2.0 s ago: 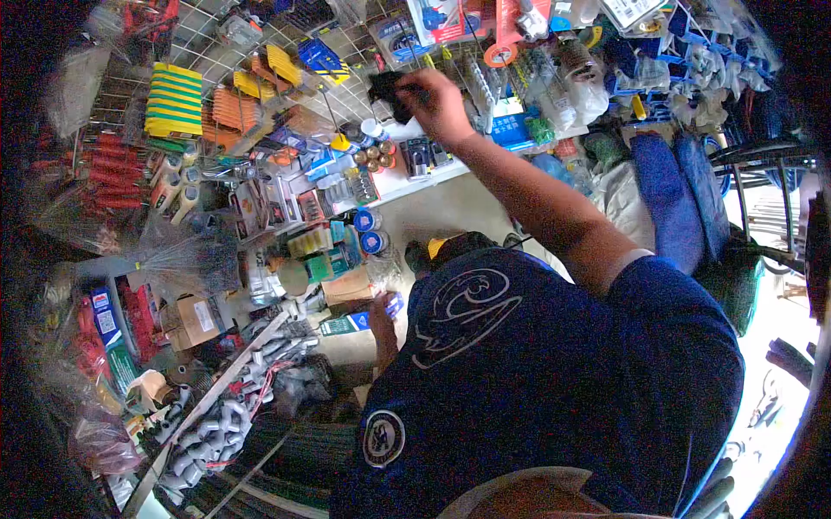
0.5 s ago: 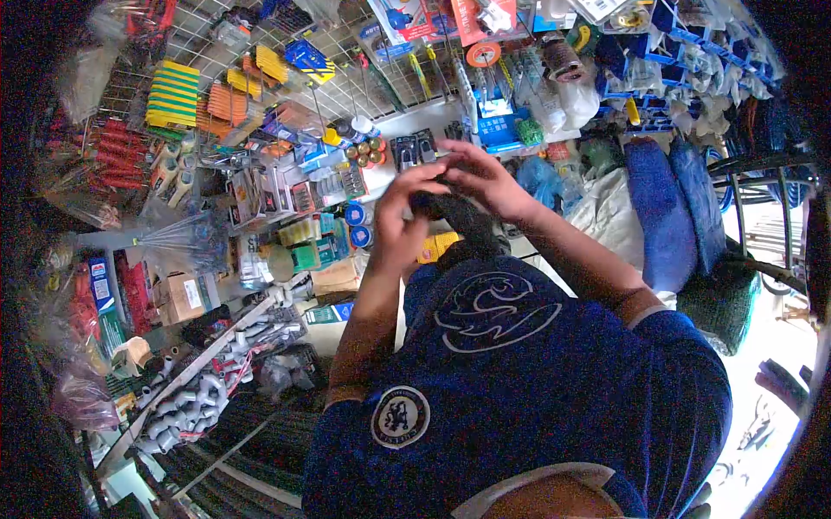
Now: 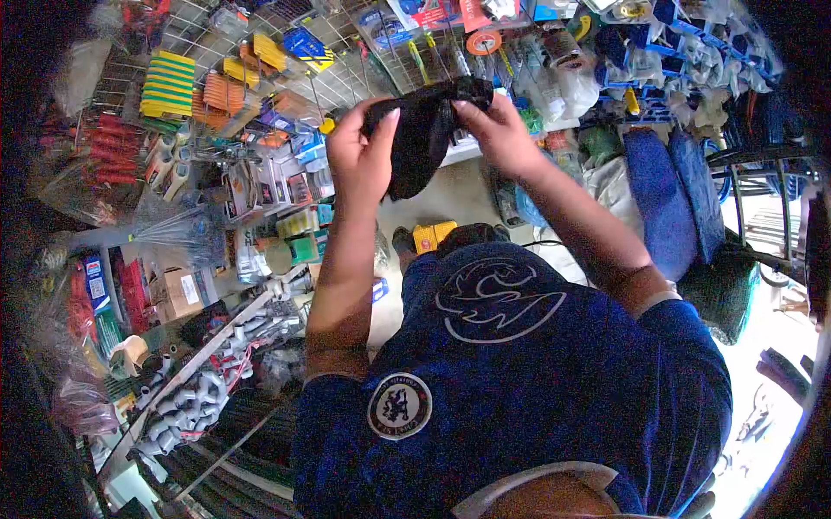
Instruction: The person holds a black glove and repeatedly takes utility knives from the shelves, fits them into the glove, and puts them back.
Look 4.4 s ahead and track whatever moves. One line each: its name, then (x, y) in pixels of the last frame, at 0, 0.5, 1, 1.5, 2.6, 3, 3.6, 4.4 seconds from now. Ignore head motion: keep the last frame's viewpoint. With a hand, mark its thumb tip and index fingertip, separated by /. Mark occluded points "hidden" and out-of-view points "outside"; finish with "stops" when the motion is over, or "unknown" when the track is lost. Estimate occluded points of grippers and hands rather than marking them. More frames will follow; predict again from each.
black fabric glove: (421, 132) (467, 67) (370, 111) (348, 140) (346, 110) (364, 81) (414, 99) (400, 170)
left hand: (394, 112)/(392, 102) (459, 88)/(462, 47) (346, 76)/(365, 60) (330, 149)/(346, 135) (283, 110)/(304, 87) (290, 87)/(291, 87) (356, 92)/(357, 91) (396, 154)/(394, 134)
right hand: (453, 107)/(442, 101) outside (482, 40)/(492, 43) (427, 126)/(410, 141) (415, 76)/(406, 65) (456, 37)/(443, 41) (455, 83)/(472, 88) (420, 182)/(415, 143)

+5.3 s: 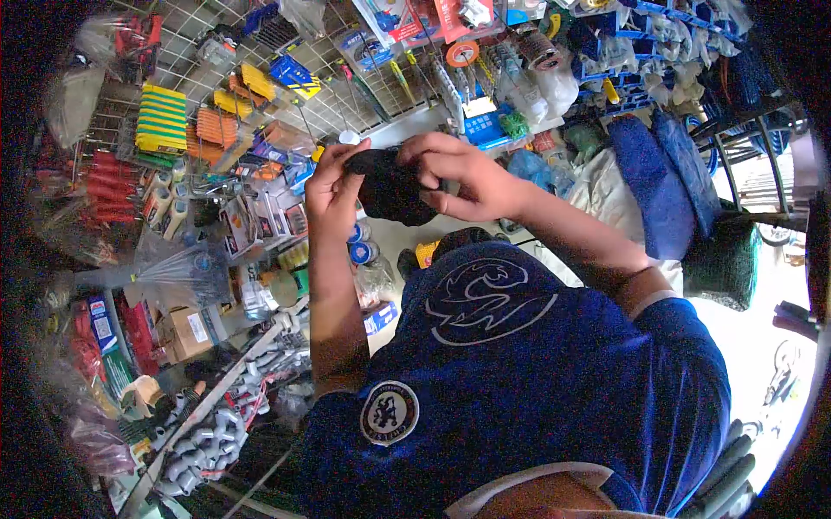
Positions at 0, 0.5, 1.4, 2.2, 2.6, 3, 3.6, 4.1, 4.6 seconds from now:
black fabric glove: (393, 186) (344, 203) (313, 143) (327, 150) (306, 143) (331, 150) (346, 198) (368, 182) (454, 116)
yellow utility knife: (160, 141) (160, 141) (160, 141) (160, 141) (160, 141) (160, 141) (145, 159) hidden hidden
left hand: (365, 169)/(366, 142) (319, 189)/(323, 164) (281, 148)/(281, 130) (266, 124)/(284, 103) (251, 110)/(264, 96) (199, 151)/(177, 153) (157, 163)/(149, 167) (372, 200)/(363, 179) (415, 155)/(416, 149)
right hand: (430, 195)/(442, 185) (360, 200)/(356, 176) (349, 110)/(339, 87) (366, 136)/(354, 126) (282, 161)/(258, 124) (308, 172)/(287, 140) (321, 217)/(314, 192) (356, 161)/(366, 142) (471, 78)/(454, 67)

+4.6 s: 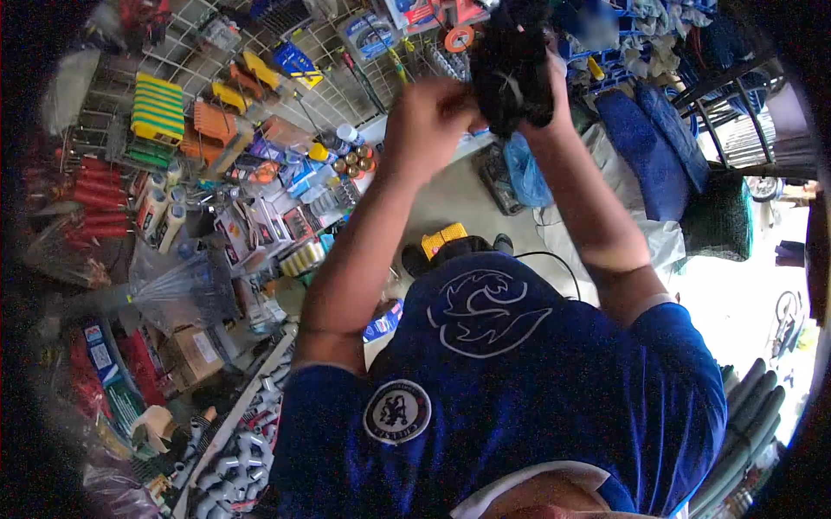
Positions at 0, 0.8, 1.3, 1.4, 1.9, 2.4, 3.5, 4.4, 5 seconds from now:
black fabric glove: (512, 71) (589, 49) (564, 55) (600, 40) (562, 58) (554, 149) (311, 229) (443, 255) (461, 199)
yellow utility knife: hidden (531, 53) (531, 60) (530, 61) (532, 68) (533, 73) (295, 221) (282, 288) (286, 298)
left hand: (476, 108)/(473, 104) (521, 76)/(525, 61) (510, 75)/(505, 61) (526, 84)/(525, 73) (515, 74)/(514, 55) (558, 84)/(552, 71) (306, 218)/(313, 214) (286, 295)/(278, 289) (278, 262)/(270, 263)
right hand: (530, 37)/(507, 29) outside outside (599, 5)/(573, 0) (587, 12)/(561, 8) (552, 100)/(538, 102) (315, 232)/(319, 217) (432, 238)/(444, 238) (459, 178)/(459, 177)

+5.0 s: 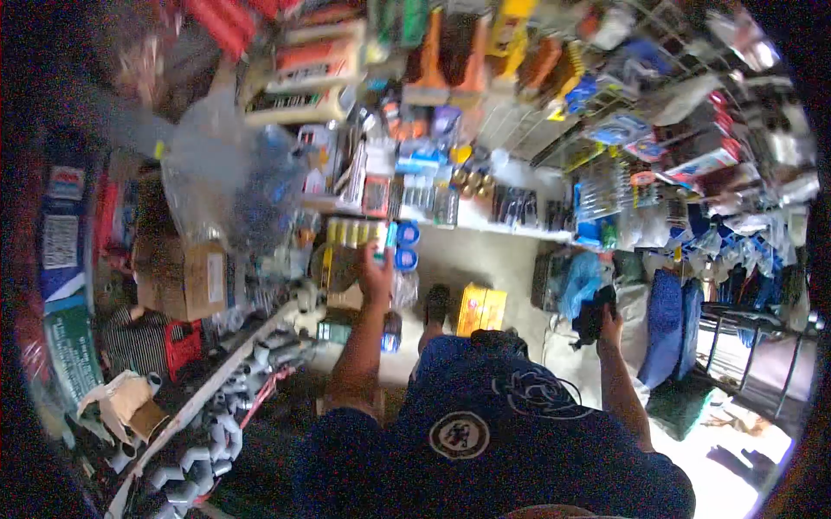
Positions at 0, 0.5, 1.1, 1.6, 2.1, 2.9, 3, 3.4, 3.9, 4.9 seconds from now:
black fabric glove: (593, 317) (688, 328) (674, 342) (664, 302) (658, 312) (685, 325) (670, 328) (694, 315) (692, 340) (643, 325)
yellow utility knife: hidden (605, 24) (659, 106) hidden hidden hidden hidden (669, 354) (660, 334) (639, 291)
left hand: (391, 249)/(378, 241) (562, 26)/outside (572, 63)/(527, 40) (654, 321)/(664, 303) (625, 326)/(627, 319) (641, 344)/(644, 329) (658, 346)/(658, 335) (656, 346)/(654, 337) (651, 334)/(653, 320) (629, 267)/(625, 259)
right hand: (606, 303)/(600, 299) (683, 306)/(698, 296) (679, 333)/(681, 315) (686, 292)/(676, 281) (682, 302)/(668, 286) (714, 314)/(700, 301) (698, 315)/(682, 301) (719, 306)/(709, 290) (722, 328)/(709, 309) (661, 316)/(653, 298)

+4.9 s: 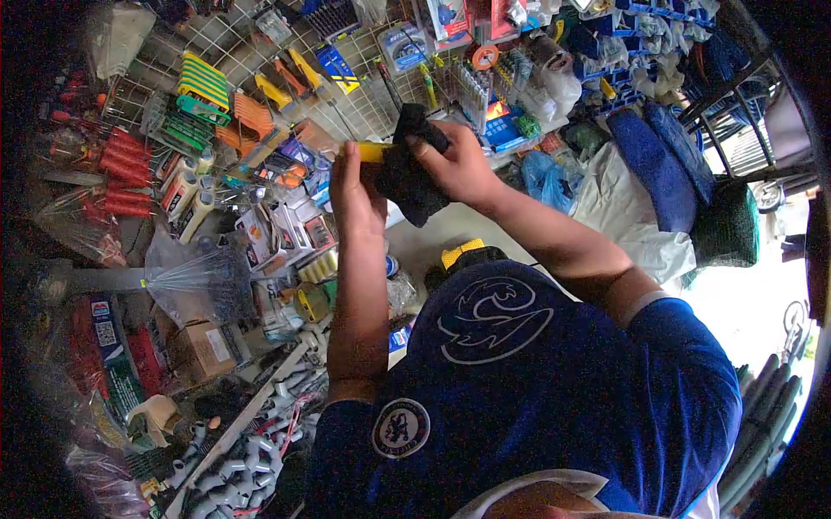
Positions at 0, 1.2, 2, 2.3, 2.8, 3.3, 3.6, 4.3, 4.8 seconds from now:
black fabric glove: (413, 171) (474, 250) (468, 245) (470, 244) (474, 216) (537, 145) (552, 192) (550, 161) (614, 162)
yellow utility knife: (371, 153) (306, 291) (309, 295) (309, 295) (311, 302) stops
left hand: (344, 148)/(361, 143) (311, 294)/(300, 293) (314, 300)/(300, 301) (315, 300)/(302, 301) (301, 287)/(283, 296) (182, 166)/(169, 161) (205, 106)/(190, 112) (518, 189)/(524, 167) (597, 199)/(594, 191)
right hand: (409, 149)/(410, 143) (468, 235)/(477, 233) (462, 230)/(468, 229) (462, 228)/(471, 226) (471, 200)/(479, 200) (536, 124)/(535, 100) (530, 172)/(547, 149) (560, 152)/(541, 136) (632, 147)/(610, 139)

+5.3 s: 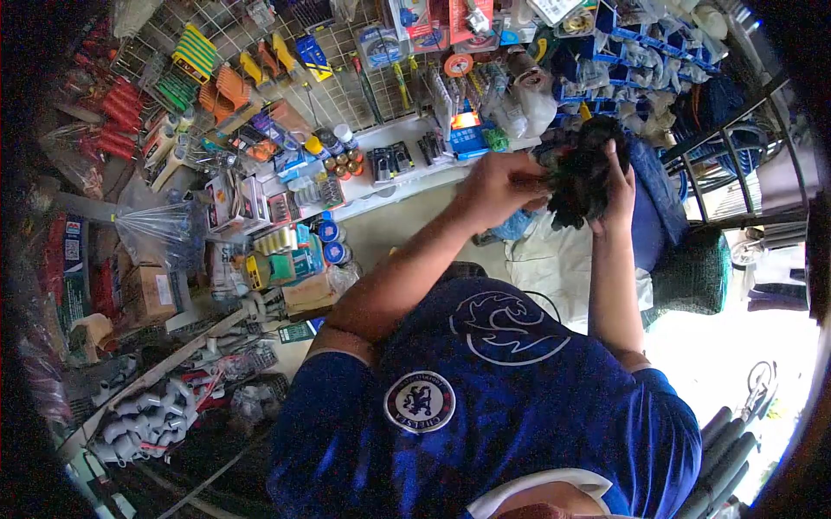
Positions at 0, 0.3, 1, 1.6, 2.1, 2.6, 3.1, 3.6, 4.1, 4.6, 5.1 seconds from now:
black fabric glove: (584, 171) (592, 149) (618, 143) (542, 148) (462, 162) (263, 179) (256, 205) (361, 223) (363, 230) (374, 227) (372, 226)
green utility knife: (551, 175) (558, 170) (575, 158) (484, 129) (411, 116) (245, 153) (227, 207) (251, 257) stops
left hand: (545, 189)/(550, 175) (563, 179)/(568, 176) (562, 167)/(563, 152) (521, 161)/(518, 158) (416, 128)/(408, 111) (253, 159)/(259, 154) (232, 205)/(237, 205) (259, 264)/(249, 260) (258, 268)/(251, 259) (257, 269)/(248, 263) (261, 270)/(244, 268)
right hand: (614, 143)/(597, 136) (617, 129)/(601, 121) (650, 128)/(619, 112) (551, 140)/(546, 121) (463, 136)/(464, 130) (258, 172)/(263, 166) (253, 199)/(250, 187) (357, 214)/(361, 204) (361, 223)/(362, 212) (372, 219)/(373, 208) (368, 218)/(375, 210)

